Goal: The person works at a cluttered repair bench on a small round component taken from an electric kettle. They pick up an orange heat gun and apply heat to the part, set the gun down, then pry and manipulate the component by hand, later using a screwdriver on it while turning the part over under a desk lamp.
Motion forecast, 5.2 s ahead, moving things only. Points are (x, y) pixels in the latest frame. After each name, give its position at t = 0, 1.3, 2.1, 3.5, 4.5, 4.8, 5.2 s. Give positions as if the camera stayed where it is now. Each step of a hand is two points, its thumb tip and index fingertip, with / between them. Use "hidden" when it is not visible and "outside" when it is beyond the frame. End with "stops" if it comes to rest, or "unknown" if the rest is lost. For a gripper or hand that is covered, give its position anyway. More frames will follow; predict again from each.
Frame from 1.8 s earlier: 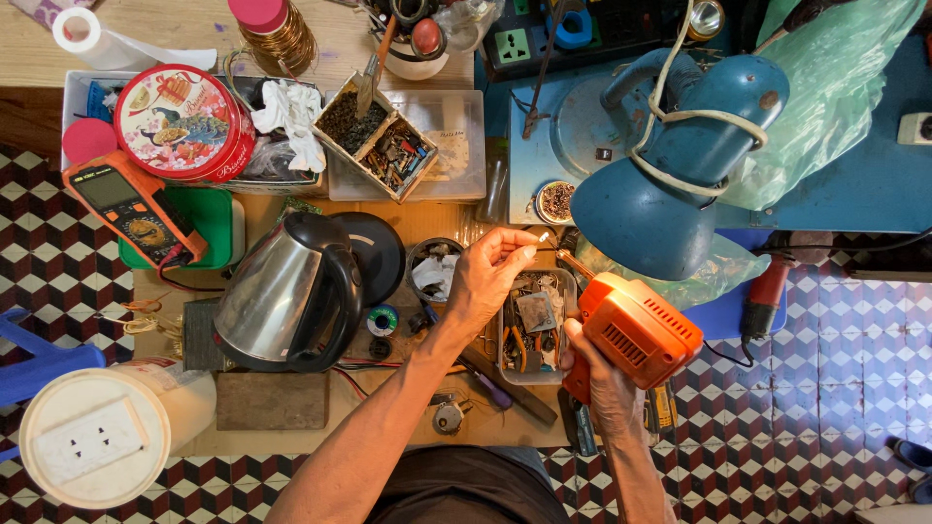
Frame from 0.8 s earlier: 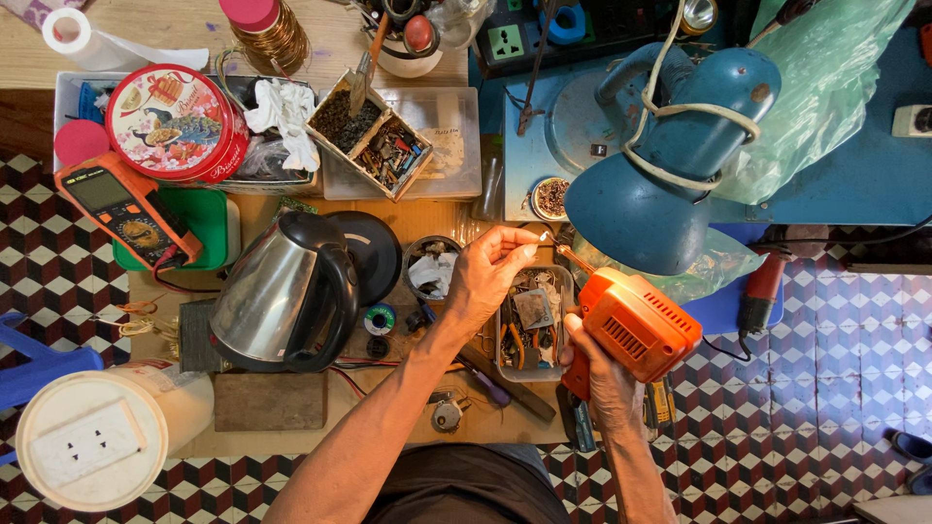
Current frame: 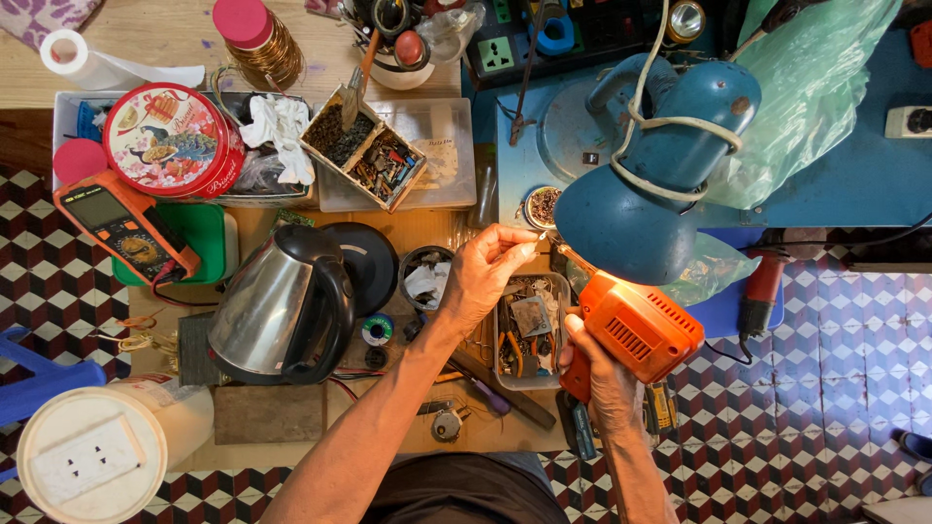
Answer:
orange soldering gun: (636, 329) (633, 347) (633, 361) (584, 453) (606, 362) (593, 359) (598, 364)
small metal contact strip: (540, 236) (521, 240) (520, 254) (503, 320) (510, 374) (560, 375) (559, 356)
left hand: (528, 249)/(532, 240) (501, 254)/(507, 238) (502, 265)/(509, 246) (486, 323)/(493, 307) (504, 389)/(499, 368) (552, 395)/(548, 367) (544, 370)/(546, 351)
right hand: (572, 326)/(572, 318) (568, 341)/(571, 328) (571, 355)/(577, 338) (612, 482)/(632, 452) (597, 381)/(627, 363) (589, 378)/(615, 357) (611, 387)/(635, 368)

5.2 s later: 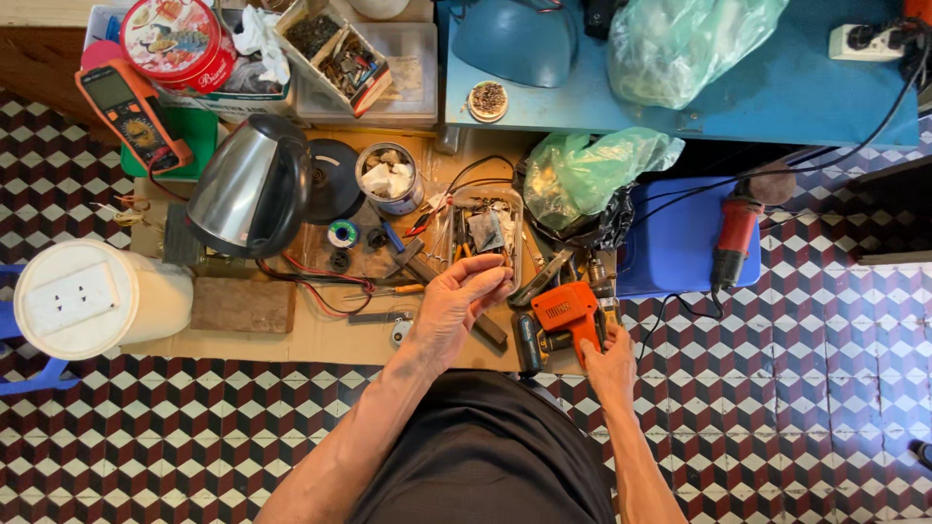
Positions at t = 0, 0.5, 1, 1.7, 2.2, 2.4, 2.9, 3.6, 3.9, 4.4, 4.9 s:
small metal contact strip: (508, 263) (496, 263) (491, 285) (478, 317) (488, 334) (501, 342) (509, 330) (469, 277) (479, 266) (503, 264) (509, 291)
round black kettle connector with metal contacts: (376, 240) (376, 240) (376, 240) (376, 240) (376, 240) (376, 240) (376, 240) (376, 240) (376, 240) (374, 261) hidden
left hand: (492, 274)/(498, 262) (470, 265)/(483, 261) (464, 275)/(475, 271) (463, 319)/(474, 313) (440, 325)/(446, 316) (374, 299)/(372, 290) (375, 284)/(351, 256) (408, 255)/(402, 237) (391, 255)/(389, 247) (385, 256)/(395, 268) (428, 249)/(415, 259)
right hand: (582, 338)/(609, 323) (552, 291)/(548, 283) (524, 285)/(518, 279) (489, 323)/(483, 321) (498, 336)/(496, 334) (515, 342)/(513, 340) (525, 325)/(523, 320) (482, 277)/(477, 266) (515, 256)/(495, 266) (529, 261)/(513, 261) (541, 296)/(522, 296)

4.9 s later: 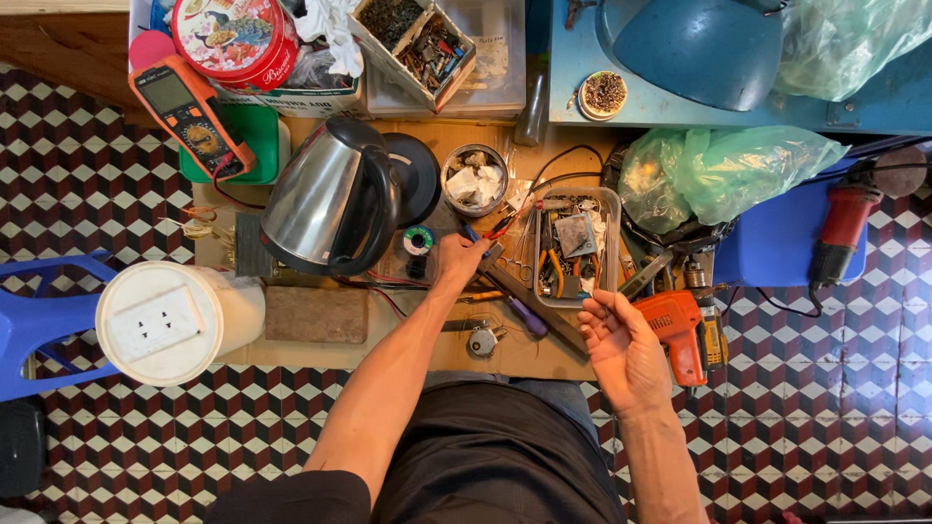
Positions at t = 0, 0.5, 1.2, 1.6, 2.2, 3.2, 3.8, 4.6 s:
small metal contact strip: (587, 293) (555, 294) (567, 272) (563, 284) (558, 243) (573, 227) (569, 236) (577, 233)
round black kettle connector with metal contacts: hidden hidden hidden hidden (538, 241) (550, 219) (553, 206) (561, 199)
small blue-handled tool: (472, 234) (441, 235) stops
left hand: (488, 240)/(472, 249) (451, 251)/(439, 254) (453, 245)/(457, 258) (461, 269)/(454, 257) (533, 235)/(547, 244) (556, 200)/(568, 217) (533, 207)/(562, 197) (540, 204)/(564, 203)
right hand: (624, 300)/(601, 298) (589, 299)/(568, 293) (589, 284)/(575, 272) (578, 286)/(568, 280) (568, 250)/(580, 217) (592, 224)/(578, 225) (585, 236)/(573, 238) (598, 233)/(588, 241)

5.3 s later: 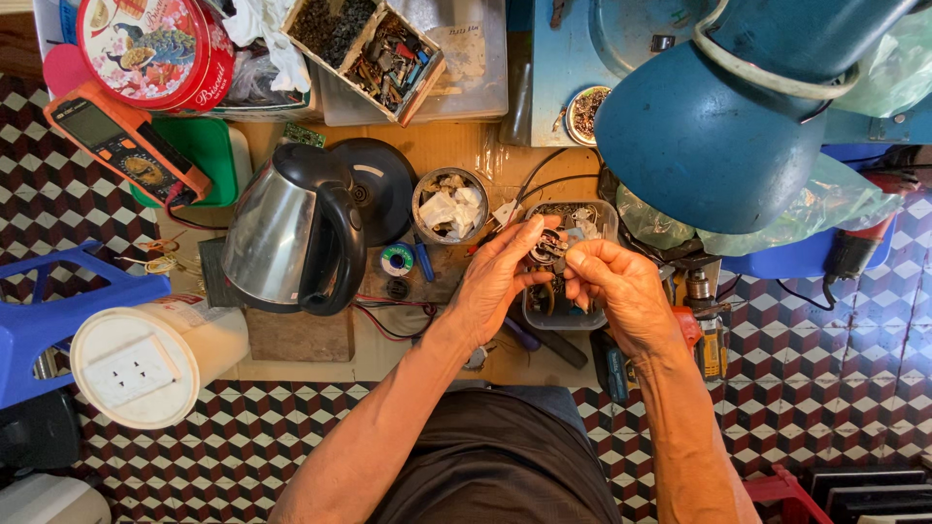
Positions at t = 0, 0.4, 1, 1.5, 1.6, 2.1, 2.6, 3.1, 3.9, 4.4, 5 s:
small metal contact strip: (561, 253) (559, 258) (560, 261) (559, 263) (560, 265) (559, 267) (559, 267) (553, 269) stops
round black kettle connector with metal contacts: (548, 247) (549, 251) (551, 249) (548, 255) (548, 256) (548, 258) (547, 261) (539, 264) stops
left hand: (530, 223)/(556, 224) (534, 228)/(553, 231) (538, 230)/(558, 233) (544, 260)/(559, 235) (542, 262)/(559, 235) (547, 263)/(555, 234) (550, 269)/(557, 240) (543, 273)/(551, 244) (538, 276)/(547, 250) (538, 276)/(548, 249) (534, 292)/(546, 246)
right hand: (579, 255)/(569, 262) (576, 262)/(566, 269) (572, 265)/(564, 270) (573, 267)/(565, 270) (572, 269)/(565, 271) (573, 269)/(564, 269) (567, 271)/(568, 276) (566, 271)/(557, 275) (562, 276)/(556, 279) (562, 278)/(560, 277) (568, 273)/(560, 275)

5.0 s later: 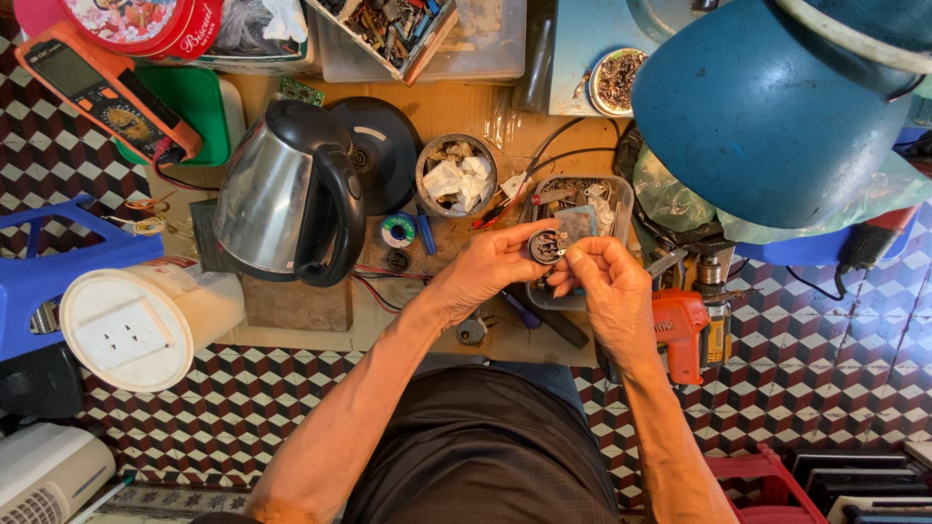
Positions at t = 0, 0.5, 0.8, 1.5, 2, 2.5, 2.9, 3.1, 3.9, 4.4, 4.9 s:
small metal contact strip: (561, 252) (558, 251) (557, 253) (558, 257) (550, 195) (560, 170) (560, 174) (560, 177) (560, 185) (559, 192) (582, 194)
round black kettle connector with metal contacts: (545, 246) (543, 245) (542, 249) (544, 249) (532, 188) (540, 161) (530, 168) (524, 172) (544, 186) (541, 194) (528, 177)
left hand: (540, 270)/(554, 222) (537, 269)/(551, 224) (539, 271)/(550, 225) (548, 262)/(559, 230) (539, 199)/(550, 170) (547, 175)/(567, 144) (525, 169)/(549, 157) (514, 171)/(533, 168) (542, 208)/(556, 160) (532, 220)/(552, 168) (529, 204)/(540, 157)
right hand: (576, 251)/(567, 253) (573, 254)/(565, 254) (571, 257)/(564, 256) (572, 258)/(566, 259) (567, 194)/(557, 197) (576, 174)/(567, 168) (570, 181)/(568, 165) (569, 175)/(568, 160) (573, 188)/(565, 196) (570, 203)/(561, 214) (605, 199)/(590, 217)

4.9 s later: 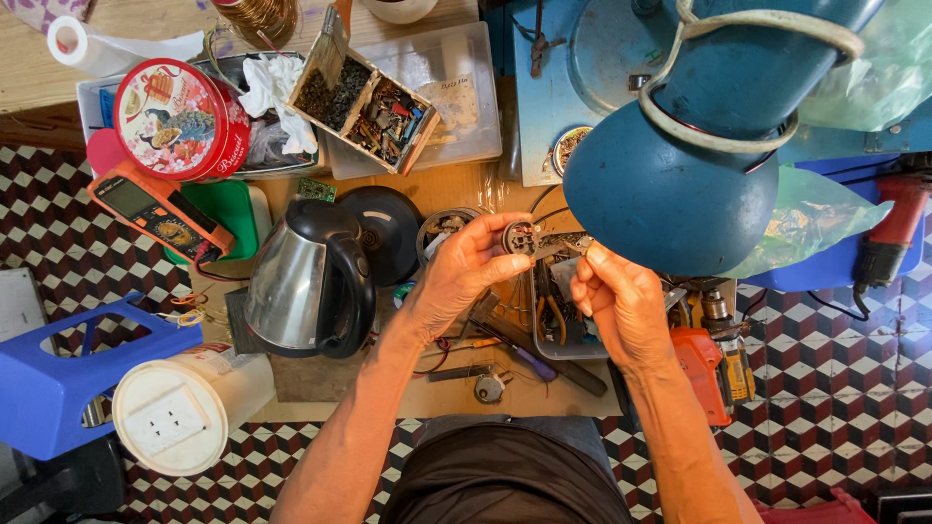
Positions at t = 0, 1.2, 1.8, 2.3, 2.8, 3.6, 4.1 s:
small metal contact strip: (574, 247) (493, 320) hidden hidden hidden hidden hidden
round black kettle connector with metal contacts: (520, 239) (393, 318) (377, 354) (433, 318) (505, 322) (541, 242) (539, 251)
green-handled pliers: (663, 305) (663, 305) (663, 305) (663, 305) (640, 293) (630, 377) (560, 306)
left hand: (523, 263)/(529, 219) (403, 338)/(399, 292) (381, 371)/(377, 336) (407, 314)/(425, 300) (479, 317)/(506, 297) (518, 247)/(543, 222) (526, 261)/(544, 223)
right hand: (596, 249)/(585, 267) (498, 308)/(497, 314) (563, 317)/(557, 335) (606, 364)/(591, 372) (644, 282)/(667, 282) (637, 335)/(615, 309) (557, 287)/(563, 243)

